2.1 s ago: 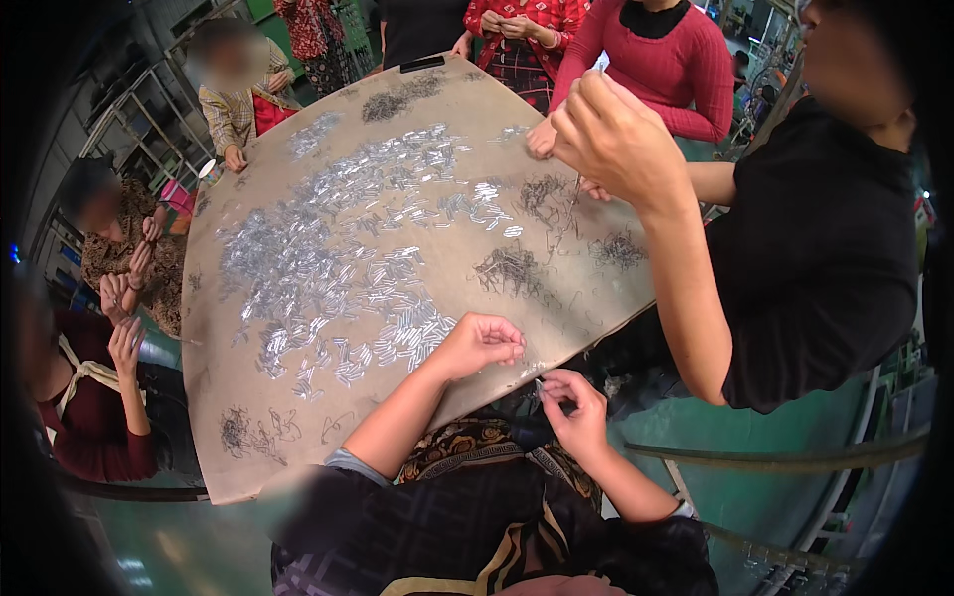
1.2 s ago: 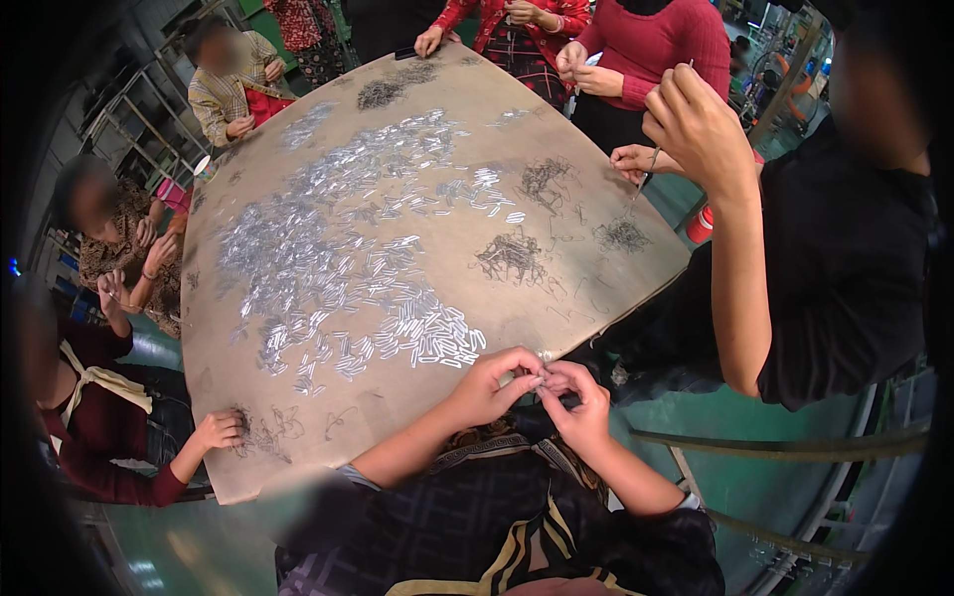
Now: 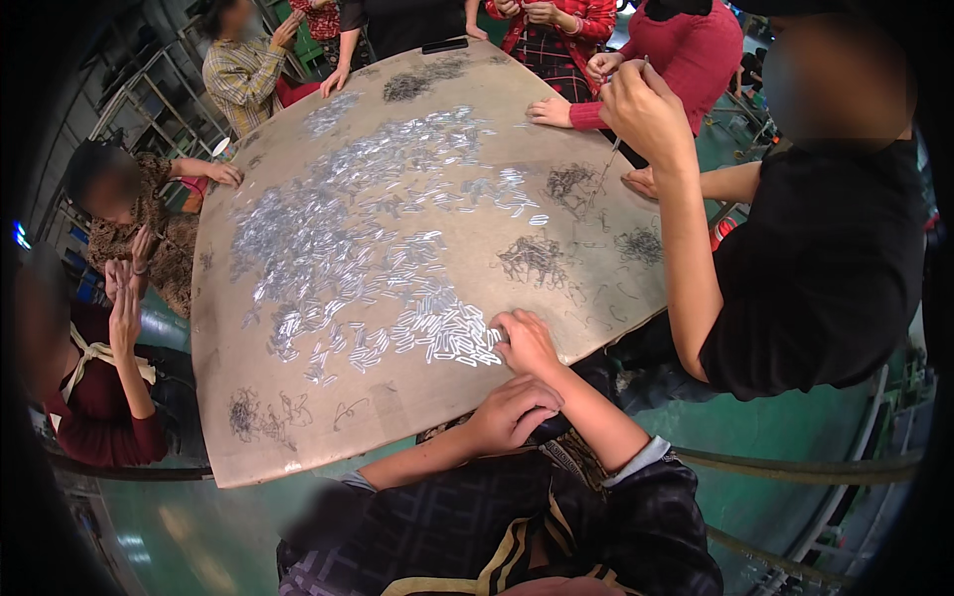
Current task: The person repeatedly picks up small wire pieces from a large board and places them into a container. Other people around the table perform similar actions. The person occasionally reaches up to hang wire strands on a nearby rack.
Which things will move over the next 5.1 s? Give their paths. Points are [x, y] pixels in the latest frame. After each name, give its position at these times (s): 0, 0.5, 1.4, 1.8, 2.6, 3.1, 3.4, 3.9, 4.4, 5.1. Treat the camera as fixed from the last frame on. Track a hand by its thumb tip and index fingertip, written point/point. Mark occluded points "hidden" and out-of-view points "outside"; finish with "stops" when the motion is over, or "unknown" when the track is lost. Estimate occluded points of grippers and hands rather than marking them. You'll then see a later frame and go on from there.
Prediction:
long strand of wire hooks and silver links: [555, 389] [552, 390] [561, 383] [559, 382] [555, 385] [558, 386] [566, 380] [581, 367] [563, 371] [554, 394]
left hand: [548, 410]/[551, 409] [549, 396]/[552, 390] [557, 396]/[555, 388] [554, 397]/[554, 389] [549, 395]/[548, 385] [566, 327]/[567, 320] [572, 330]/[568, 326] [562, 317]/[558, 316] [556, 367]/[554, 366] [545, 395]/[542, 392]
right hand: [497, 344]/[493, 324] [557, 359]/[556, 344] [570, 379]/[567, 368] [567, 380]/[563, 371] [569, 384]/[566, 374] [569, 391]/[564, 378] [578, 385]/[573, 372] [589, 373]/[589, 354] [575, 377]/[579, 353] [557, 400]/[561, 378]

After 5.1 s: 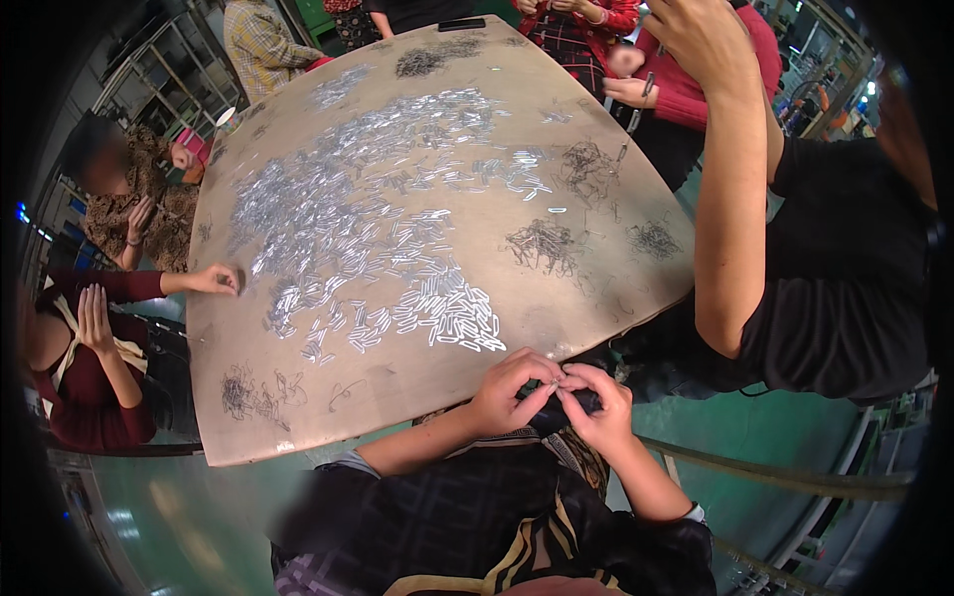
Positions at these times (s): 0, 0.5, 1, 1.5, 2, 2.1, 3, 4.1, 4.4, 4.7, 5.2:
left hand: [550, 385]/[548, 382] [543, 407]/[542, 401] [548, 407]/[547, 401] [556, 396]/[553, 390] [562, 397]/[559, 389] [561, 399]/[560, 391] [543, 253]/[546, 241] [526, 277]/[528, 275] [545, 280]/[548, 274] [540, 281]/[536, 283] [562, 356]/[561, 350]
right hand: [562, 390]/[567, 368] [514, 352]/[514, 342] [523, 344]/[527, 338] [577, 367]/[575, 358] [578, 384]/[576, 377] [579, 384]/[579, 378] [579, 387]/[579, 380] [571, 384]/[571, 375] [573, 381]/[573, 374] [576, 375]/[576, 368] [576, 373]/[578, 367]

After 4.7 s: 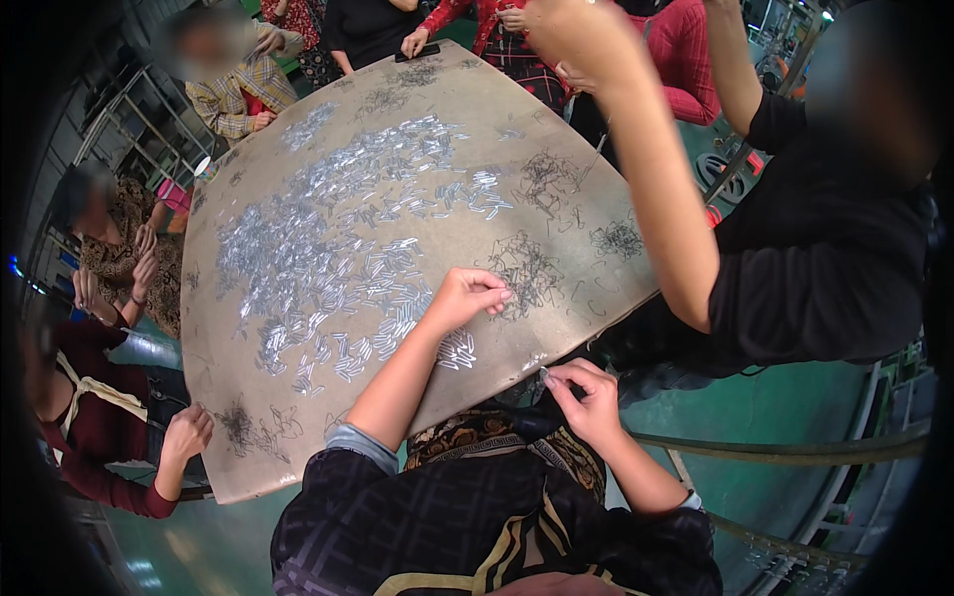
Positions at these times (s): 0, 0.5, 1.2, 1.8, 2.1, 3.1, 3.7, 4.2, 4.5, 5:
long strand of wire hooks and silver links: [540, 380] [536, 373] [535, 376] [567, 364] [632, 362] [826, 506] hidden hidden [839, 558] hidden
left hand: [507, 295]/[504, 297] [532, 364]/[530, 359] [546, 364]/[540, 364] [570, 337]/[576, 320] [565, 353]/[564, 344] [548, 342]/[553, 336] stops
right hand: [549, 381]/[549, 374] [549, 379]/[550, 373] [547, 382]/[549, 376] [596, 363]/[601, 356] [706, 359]/[711, 356] unknown

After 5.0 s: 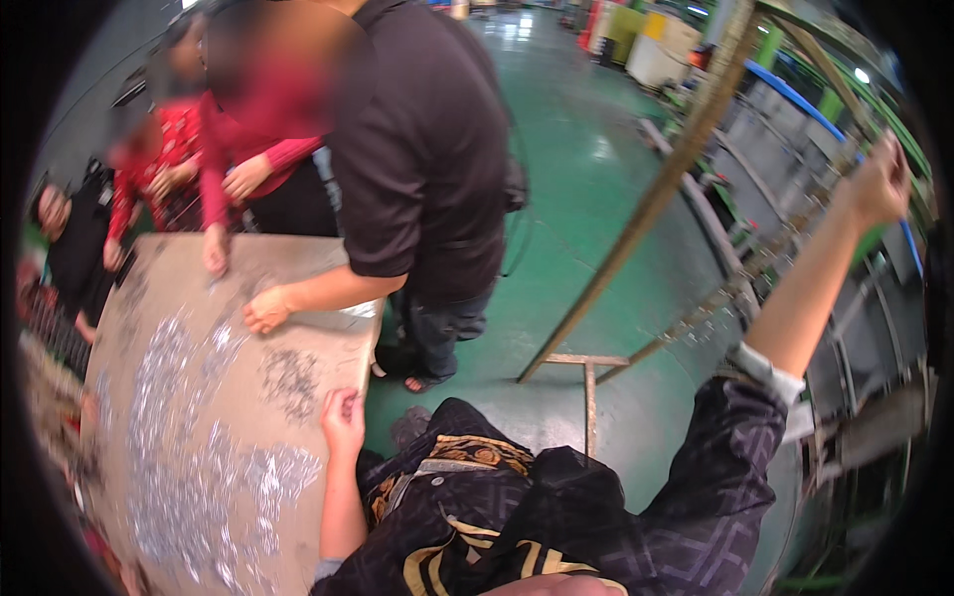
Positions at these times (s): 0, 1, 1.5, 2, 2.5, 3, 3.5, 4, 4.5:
left hand: [357, 399]/[355, 394] [323, 413]/[311, 404] [321, 410]/[317, 403] [309, 407]/[308, 405] [315, 416]/[313, 414] [294, 417]/[294, 418] [318, 427]/[314, 426] [305, 421]/[300, 418] [285, 420]/[283, 415]
right hand: [884, 134]/[888, 134] [359, 429]/[348, 420] [377, 453]/[343, 423] [387, 460]/[340, 428] unknown

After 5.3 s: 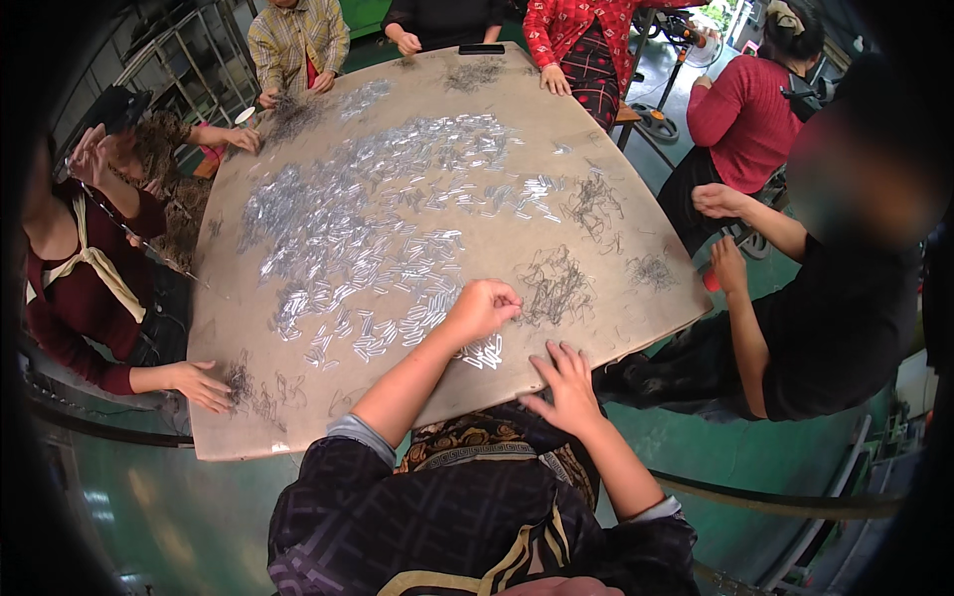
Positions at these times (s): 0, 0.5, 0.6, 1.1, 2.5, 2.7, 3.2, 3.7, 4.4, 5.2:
short strand of wire hooks and silver links: hidden hidden hidden hidden hidden [521, 321] [545, 325] [584, 312] [570, 313] [537, 319]
left hand: [514, 313]/[512, 308] [471, 331]/[467, 330] [471, 337]/[466, 336] [472, 336]/[469, 334] [473, 329]/[467, 330] [501, 339]/[492, 337] [525, 330]/[524, 320] [531, 313]/[533, 306] [516, 294]/[516, 290] [532, 313]/[528, 309]
right hand: [526, 399]/[536, 359] [499, 352]/[506, 339] [500, 354]/[504, 341] [498, 346]/[501, 338] [501, 336]/[502, 330] [523, 324]/[522, 322] [550, 321]/[551, 318] [585, 311]/[585, 307] [569, 311]/[570, 309] [543, 323]/[546, 317]

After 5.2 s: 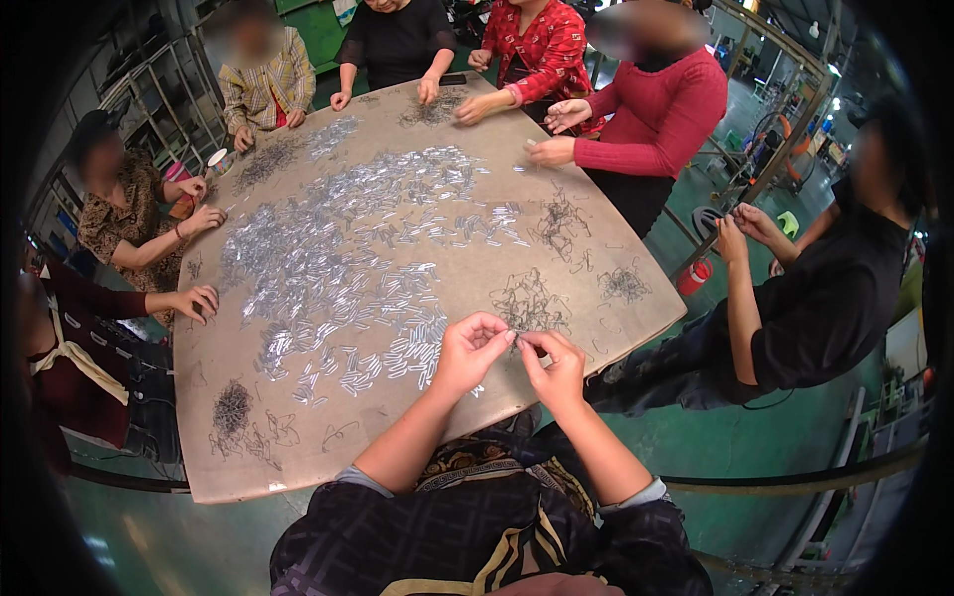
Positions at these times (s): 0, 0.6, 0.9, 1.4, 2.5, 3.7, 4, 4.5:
short strand of wire hooks and silver links: [516, 341] [502, 344] [474, 341] [461, 345] [472, 352] [512, 348] [532, 353] [592, 390]
left hand: [510, 336]/[506, 333] [499, 339]/[494, 335] [469, 335]/[459, 331] [456, 347]/[447, 342] [466, 355]/[460, 350] [498, 369]/[495, 363] [520, 370]/[516, 365] [494, 333]/[496, 330]
right hand: [522, 344]/[524, 338] [511, 351]/[512, 346] [512, 360]/[512, 356] [478, 391]/[479, 388] [480, 392]/[481, 391] [518, 334]/[516, 331] [534, 347]/[535, 342] [599, 389]/[599, 386]

